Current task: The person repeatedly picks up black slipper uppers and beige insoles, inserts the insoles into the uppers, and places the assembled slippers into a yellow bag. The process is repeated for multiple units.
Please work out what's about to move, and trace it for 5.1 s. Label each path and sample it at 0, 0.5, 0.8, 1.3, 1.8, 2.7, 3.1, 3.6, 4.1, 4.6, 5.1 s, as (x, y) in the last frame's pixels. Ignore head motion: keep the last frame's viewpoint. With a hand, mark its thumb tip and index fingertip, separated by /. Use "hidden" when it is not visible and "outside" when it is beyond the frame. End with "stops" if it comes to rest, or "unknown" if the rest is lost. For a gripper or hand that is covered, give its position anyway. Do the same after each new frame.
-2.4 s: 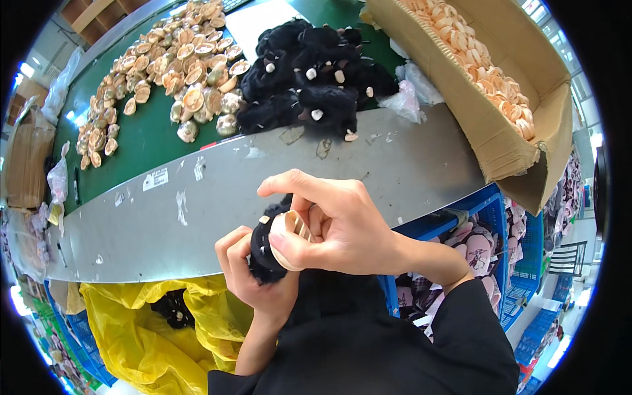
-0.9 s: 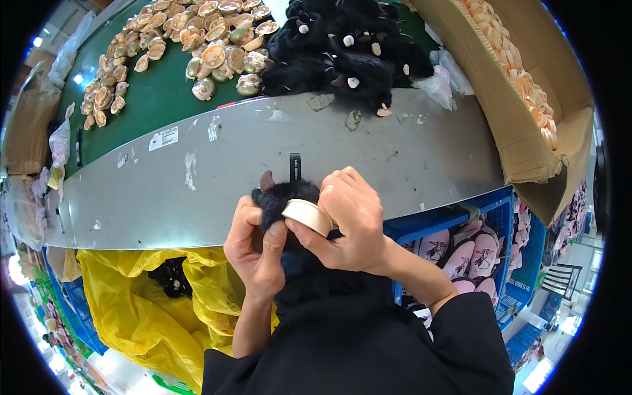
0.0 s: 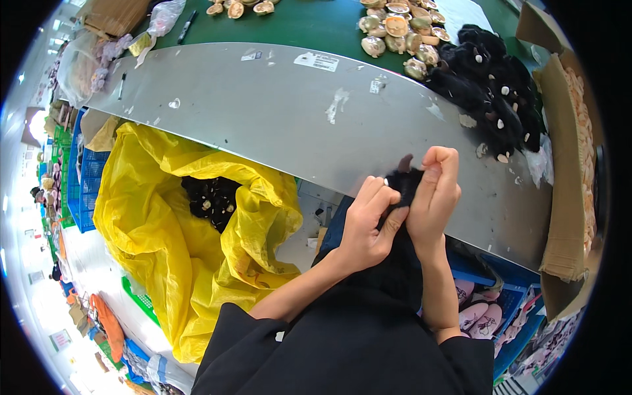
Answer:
black plush toy with brown horns: (403, 190) (295, 208) (207, 227) hidden hidden hidden hidden hidden hidden hidden hidden
gold plastic doll face: (373, 46) (373, 46) (373, 46) (373, 46) (360, 49) (501, 218) (509, 239) (509, 235) (508, 233) (490, 236) (479, 243)
black plush toy with brown horns: (499, 130) (499, 130) (499, 130) (499, 130) (499, 130) (499, 130) (508, 155) (484, 187) (487, 201) (481, 209) (463, 205)
left hand: (404, 208)/(395, 206) (283, 213)/(272, 215) (184, 245)/(171, 234) (359, 80)/(360, 68) (369, 55)/(352, 34) (486, 131)/(510, 119) (494, 137)/(510, 133) (466, 192)/(496, 171) (477, 215)/(491, 192) (488, 220)/(480, 197) (456, 199)/(454, 169)
right hand: (429, 161)/(424, 159) (327, 166)/(337, 150) (418, 166)/(416, 161) (465, 202)/(460, 206) (456, 205)/(454, 207) (498, 209)/(494, 202) (501, 225)/(508, 214) (510, 220)/(509, 210) (499, 222)/(506, 202) (476, 221)/(480, 216) (461, 226)/(473, 221)

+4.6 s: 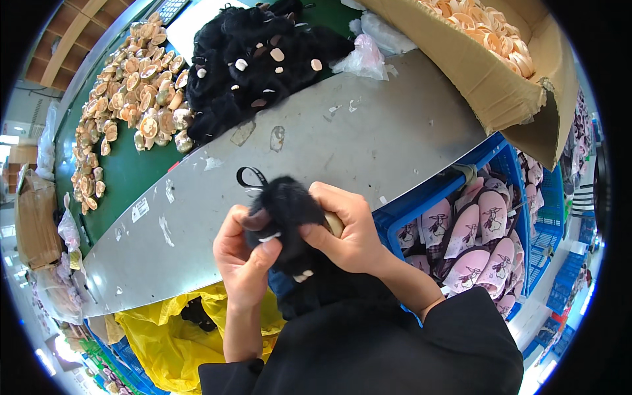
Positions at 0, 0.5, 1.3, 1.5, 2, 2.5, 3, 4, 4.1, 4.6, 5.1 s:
gold plastic doll face: (333, 224) (320, 245) (318, 253) (317, 257) (321, 260) (307, 266) (329, 244) (316, 240) (313, 246) (314, 244) (316, 242)
black plush toy with brown horns: (287, 219) (269, 234) (266, 267) (268, 265) (264, 256) (264, 261) (282, 262) (260, 251) (260, 252) (272, 271) (275, 272)
left hand: (278, 243)/(262, 223) (258, 236)/(228, 222) (267, 272)/(252, 259) (276, 269)/(260, 257) (263, 266)/(250, 262) (267, 275)/(232, 273) (286, 276)/(252, 246) (270, 257)/(254, 218) (270, 258)/(256, 219) (279, 280)/(255, 230) (252, 279)/(253, 245)
right hand: (299, 229)/(306, 216) (286, 250)/(296, 232) (285, 276)/(278, 244) (282, 278)/(273, 243) (294, 268)/(284, 242) (289, 273)/(284, 271) (300, 246)/(301, 236) (281, 252)/(293, 243) (280, 261)/(291, 247) (293, 241)/(298, 241) (281, 244)/(288, 238)

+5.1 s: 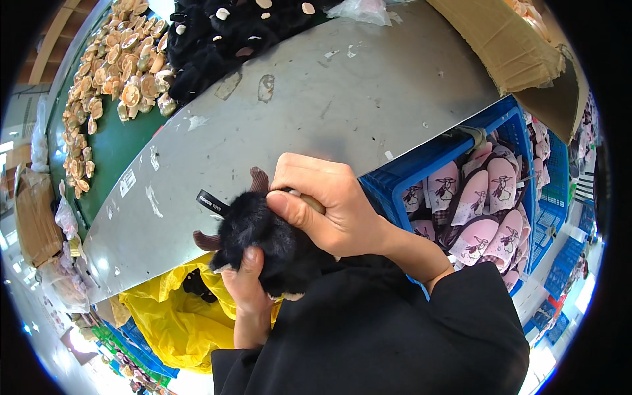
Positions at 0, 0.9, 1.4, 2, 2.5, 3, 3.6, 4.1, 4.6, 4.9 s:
gold plastic doll face: (310, 202) (312, 188) (317, 182) (306, 183) (296, 202) (281, 204) (294, 215) (296, 205) (300, 192) (299, 208)
black plush toy with brown horns: (265, 240) (268, 237) (272, 235) (262, 224) (248, 220) (252, 219) (261, 233) (264, 243) (275, 224) (268, 216)
left hand: (240, 248)/(243, 210) (261, 245)/(247, 204) (266, 235)/(248, 207) (293, 225)/(261, 183) (245, 213)/(255, 195) (252, 220)/(246, 203) (257, 225)/(261, 223) (251, 269)/(270, 210) (285, 246)/(278, 210) (275, 213)/(270, 206)
right hand: (269, 207)/(279, 199) (270, 190)/(290, 195) (274, 181)/(289, 185) (280, 184)/(291, 171) (274, 211)/(263, 191) (266, 202)/(267, 177) (269, 240)/(273, 195) (270, 237)/(274, 197) (271, 205)/(286, 180) (278, 210)/(292, 190)

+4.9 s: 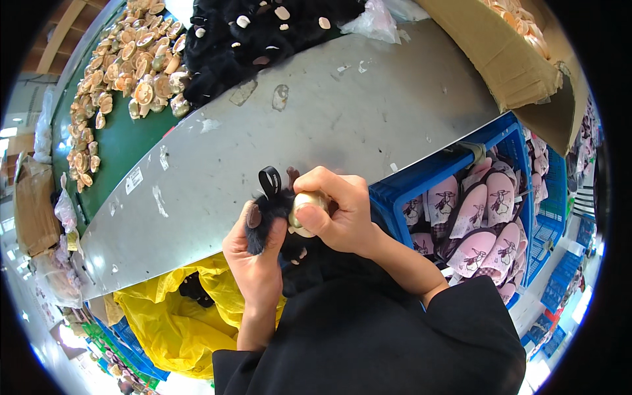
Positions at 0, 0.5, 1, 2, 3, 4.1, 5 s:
gold plastic doll face: (307, 212) (296, 225) (242, 300) hidden hidden hidden hidden
black plush toy with brown horns: (276, 219) (268, 245) (231, 312) (328, 262) (263, 225) (223, 205) (237, 246)
left hand: (283, 216)/(278, 210) (275, 236)/(268, 233) (242, 320)/(230, 312) (326, 274)/(317, 251) (282, 240)/(241, 188) (229, 215)/(210, 207) (263, 225)/(245, 216)
right hand: (287, 213)/(300, 195) (265, 233)/(270, 195) (231, 303)/(220, 282) (315, 280)/(346, 268) (316, 241)/(294, 236) outside (224, 237)/(202, 214)

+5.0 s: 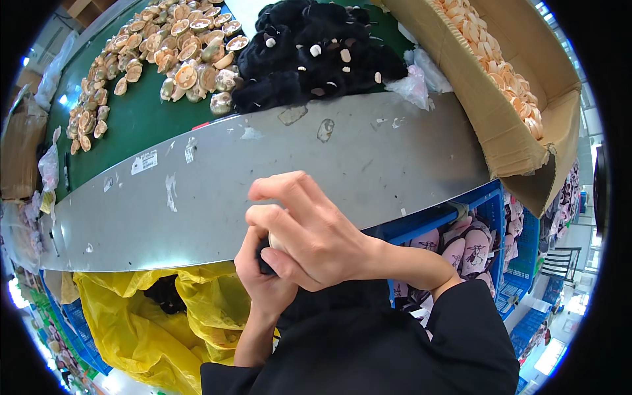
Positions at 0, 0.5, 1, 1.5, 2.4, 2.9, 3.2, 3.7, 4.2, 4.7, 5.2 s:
black plush toy with brown horns: (267, 257) (285, 268) (250, 224) (287, 245) (300, 248) (298, 231) (302, 226) (318, 209) (331, 197) (356, 194) (410, 192)
beige slotted plastic disc: (275, 242) (312, 266) (271, 229) (315, 242) (329, 249) (319, 243) (321, 237) (336, 225) hidden hidden hidden
left hand: (299, 240)/(280, 229) (317, 255)/(290, 239) (253, 227)/(245, 207) (278, 260)/(294, 225) (309, 266)/(302, 255) (303, 232)/(292, 233) (305, 228)/(296, 229) (312, 219)/(309, 220) (323, 214)/(324, 217) (352, 208)/(349, 212) (406, 209)/(394, 219)
right hand: (270, 244)/(257, 217) (293, 219)/(305, 240) (282, 231)/(277, 212) (292, 263)/(300, 212) (303, 262)/(307, 226) (314, 224)/(304, 211) (328, 191)/(309, 216) (354, 178)/(326, 192) (353, 184)/(340, 182) (386, 162)/(367, 178) (448, 155)/(425, 185)

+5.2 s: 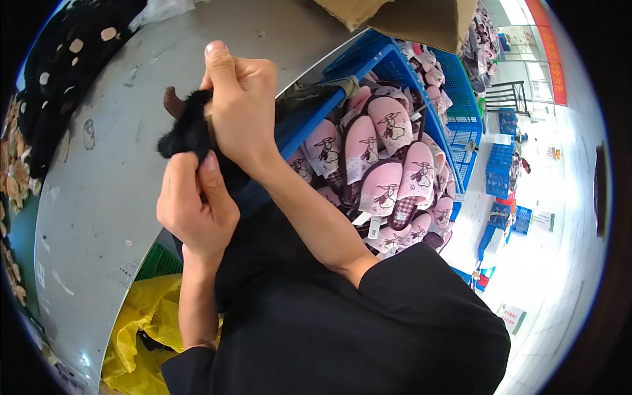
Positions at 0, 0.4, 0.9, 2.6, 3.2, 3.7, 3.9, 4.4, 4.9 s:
gold plastic doll face: hidden hidden hidden (7, 210) (36, 204) (140, 157) (149, 176) hidden hidden
black plush toy with brown horns: (47, 143) (47, 143) (47, 143) (47, 143) (47, 143) (50, 142) (46, 141) (78, 262) (94, 293)
left hand: (207, 151)/(201, 173) (193, 152)/(188, 139) (190, 158)/(190, 171) (26, 207)/(18, 192) (61, 184)/(70, 177) (41, 167)/(28, 155) (36, 154)/(27, 151) (51, 265)/(42, 224) (81, 334)/(63, 281)
right hand: (216, 41)/(214, 102) (195, 73)/(206, 113) (205, 69)/(214, 112) (176, 138)/(189, 150) (101, 215)/(76, 170) (136, 146)/(131, 157) (154, 143)/(143, 166) (103, 265)/(74, 260) (95, 278)/(102, 270)

